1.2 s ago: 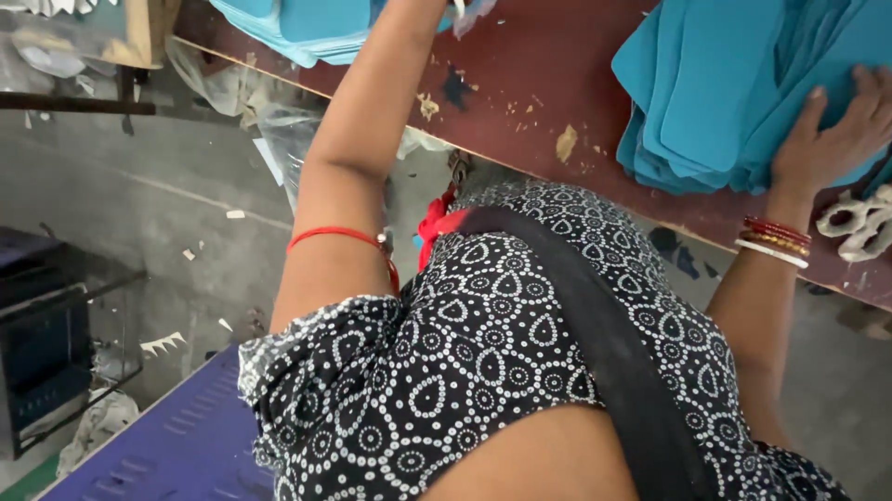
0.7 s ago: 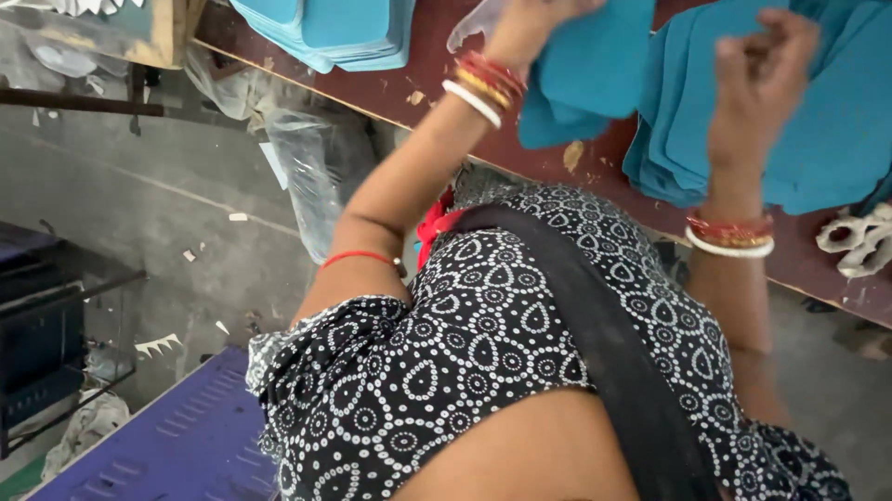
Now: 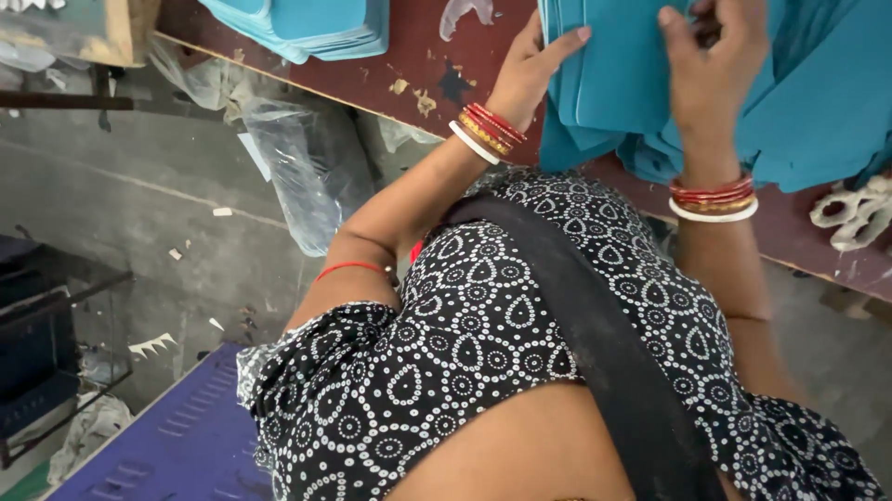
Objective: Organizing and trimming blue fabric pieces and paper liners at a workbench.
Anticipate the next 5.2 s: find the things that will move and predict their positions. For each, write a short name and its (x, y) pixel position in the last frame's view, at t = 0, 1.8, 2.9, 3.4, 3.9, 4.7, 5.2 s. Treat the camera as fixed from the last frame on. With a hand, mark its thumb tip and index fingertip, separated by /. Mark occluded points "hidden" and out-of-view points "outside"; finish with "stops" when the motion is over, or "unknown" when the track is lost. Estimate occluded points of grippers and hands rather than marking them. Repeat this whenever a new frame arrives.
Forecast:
bundle of blue fabric pieces: (606, 72) (572, 139) (598, 98) (575, 135) (594, 114) (614, 106) (602, 117)
white paper liner: hidden (621, 97) (622, 61) (802, 66) hidden hidden hidden
white paper liner: hidden hidden hidden (601, 74) (643, 88) hidden hidden
left hand: (580, 37)/(582, 2) (579, 61)/(572, 38) (586, 58)/(587, 35) (553, 63)/(552, 34) (600, 81)/(604, 60) (589, 46)/(592, 22) (598, 77)/(599, 35)
right hand: (667, 25)/(693, 21) (662, 85)/(685, 65) (631, 85)/(633, 47) (790, 92)/(792, 84) (621, 105)/(676, 44) (674, 51)/(713, 27) (727, 36)/(730, 67)

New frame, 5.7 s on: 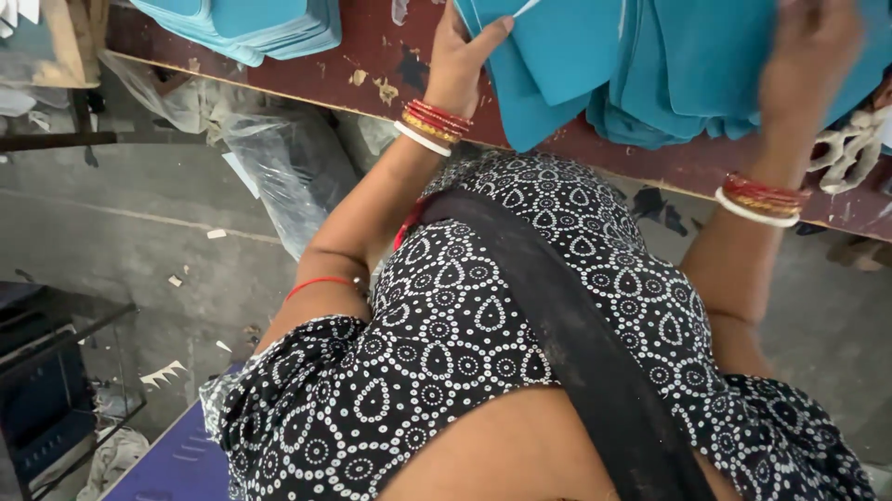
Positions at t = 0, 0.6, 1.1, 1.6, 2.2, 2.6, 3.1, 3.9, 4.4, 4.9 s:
bundle of blue fabric pieces: (537, 72) (533, 57) (575, 69) (594, 62) (593, 53) (565, 55) (565, 7) (547, 52) (589, 60) (548, 51)
blue fabric piece: (571, 45) (635, 125) (575, 79) hidden hidden hidden hidden hidden hidden hidden
white paper liner: hidden hidden hidden hidden hidden (672, 37) outside hidden hidden hidden
white paper liner: hidden hidden hidden hidden hidden hidden (581, 66) (768, 38) hidden hidden
left hand: (509, 25)/outside (505, 11)/outside (563, 38)/(563, 1) (554, 19)/outside (547, 22)/outside (520, 8)/outside (522, 21)/(545, 2) (495, 19)/outside (554, 37)/(562, 9) (559, 49)/(556, 26)
right hand: (789, 4)/outside (633, 97)/(646, 69) outside (724, 9)/outside (576, 67)/(602, 24) (698, 25)/(698, 9) (702, 13)/(708, 5) (832, 16)/(839, 13) (624, 30)/(645, 6) (602, 51)/(611, 12)

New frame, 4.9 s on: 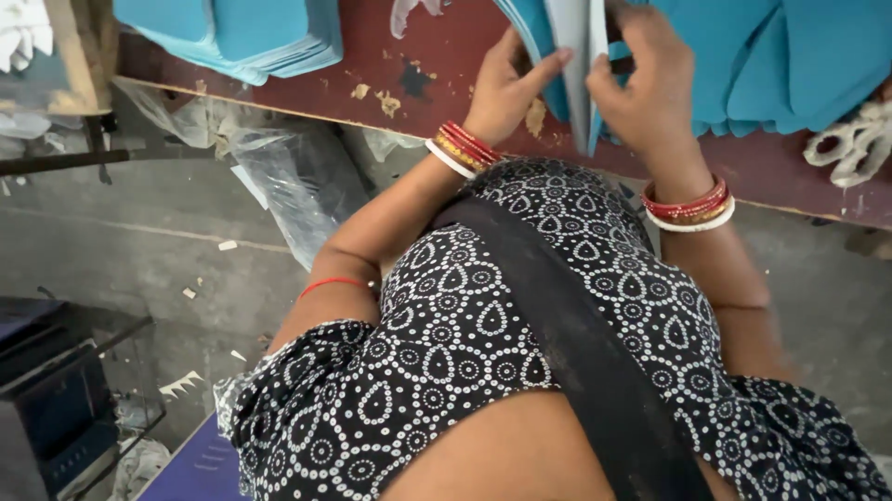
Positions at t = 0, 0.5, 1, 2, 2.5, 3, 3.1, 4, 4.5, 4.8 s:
bundle of blue fabric pieces: (546, 56) (478, 40) (519, 64) (553, 51) (623, 53) (570, 69) (578, 70) (542, 69) (500, 65) (500, 60)
white paper liner: (571, 58) (543, 60) (587, 76) hidden hidden hidden hidden hidden hidden hidden
left hand: (557, 53)/(554, 30) (489, 18)/(477, 1) (535, 29)/(525, 10) (482, 12)/(503, 26) (472, 40)/(483, 6) (532, 43)/(610, 26) (539, 47)/(596, 29) (563, 69)/(569, 68) (515, 54)/(523, 42) (515, 51)/(522, 36)
right hand: (600, 54)/(607, 15) (774, 61)/(736, 45) (705, 50)/(684, 37) (745, 36)/(749, 22) (712, 0)/outside unknown

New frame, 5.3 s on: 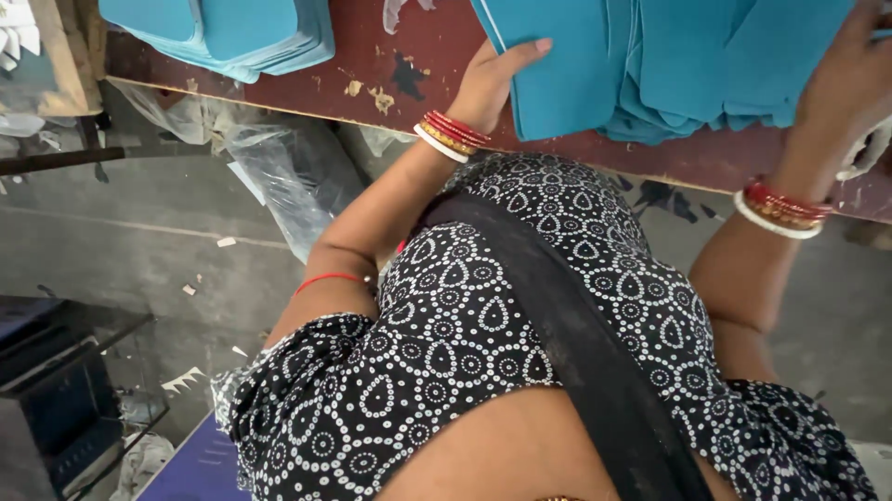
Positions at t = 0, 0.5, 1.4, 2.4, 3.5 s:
bundle of blue fabric pieces: (560, 67) (564, 56) (513, 32) (627, 60) (667, 12)
white paper liner: hidden hidden (570, 79) hidden outside
left hand: (542, 46)/(551, 32) (560, 51)/(576, 37) (548, 33)/(560, 45) (549, 26)/(546, 31) (651, 14)/(635, 11)
right hand: (841, 33)/(856, 19) (590, 71)/(616, 23) (600, 76)/(634, 23) outside outside

